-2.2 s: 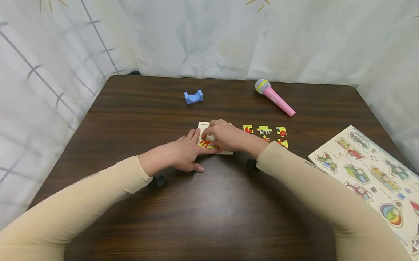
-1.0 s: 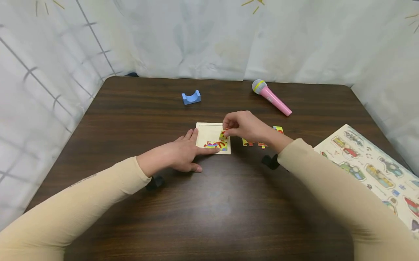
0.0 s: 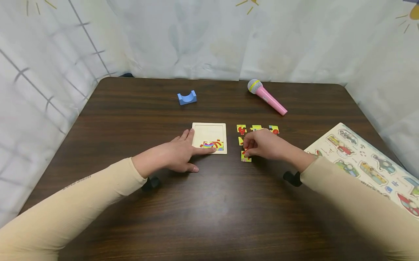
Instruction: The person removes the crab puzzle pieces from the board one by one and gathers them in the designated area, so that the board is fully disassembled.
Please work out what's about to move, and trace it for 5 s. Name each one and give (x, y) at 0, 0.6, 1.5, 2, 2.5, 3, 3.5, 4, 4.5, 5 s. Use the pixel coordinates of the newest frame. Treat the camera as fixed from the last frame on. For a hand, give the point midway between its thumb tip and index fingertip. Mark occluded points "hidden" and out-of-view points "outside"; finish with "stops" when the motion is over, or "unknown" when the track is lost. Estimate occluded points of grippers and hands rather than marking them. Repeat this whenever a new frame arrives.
edge puzzle piece with rainbow stripes: (208, 145) (208, 145) (208, 145) (208, 145) (208, 145) (208, 145) (208, 144) (206, 143) (224, 138) (258, 143)
right hand: (240, 155) (239, 154) (238, 153) (212, 143) (204, 145) (203, 145) (200, 144) (198, 145) (218, 140) (255, 146)

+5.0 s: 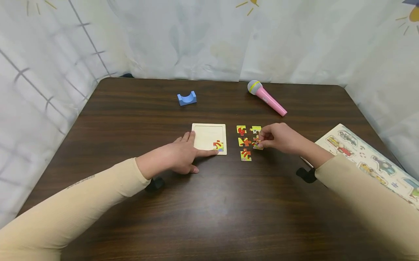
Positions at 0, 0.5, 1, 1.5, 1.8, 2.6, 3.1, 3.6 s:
edge puzzle piece with rainbow stripes: (258, 144) (261, 155) stops
right hand: (255, 147) (257, 156) (258, 157) (257, 158) (257, 158) (218, 146) (213, 147) (213, 145)

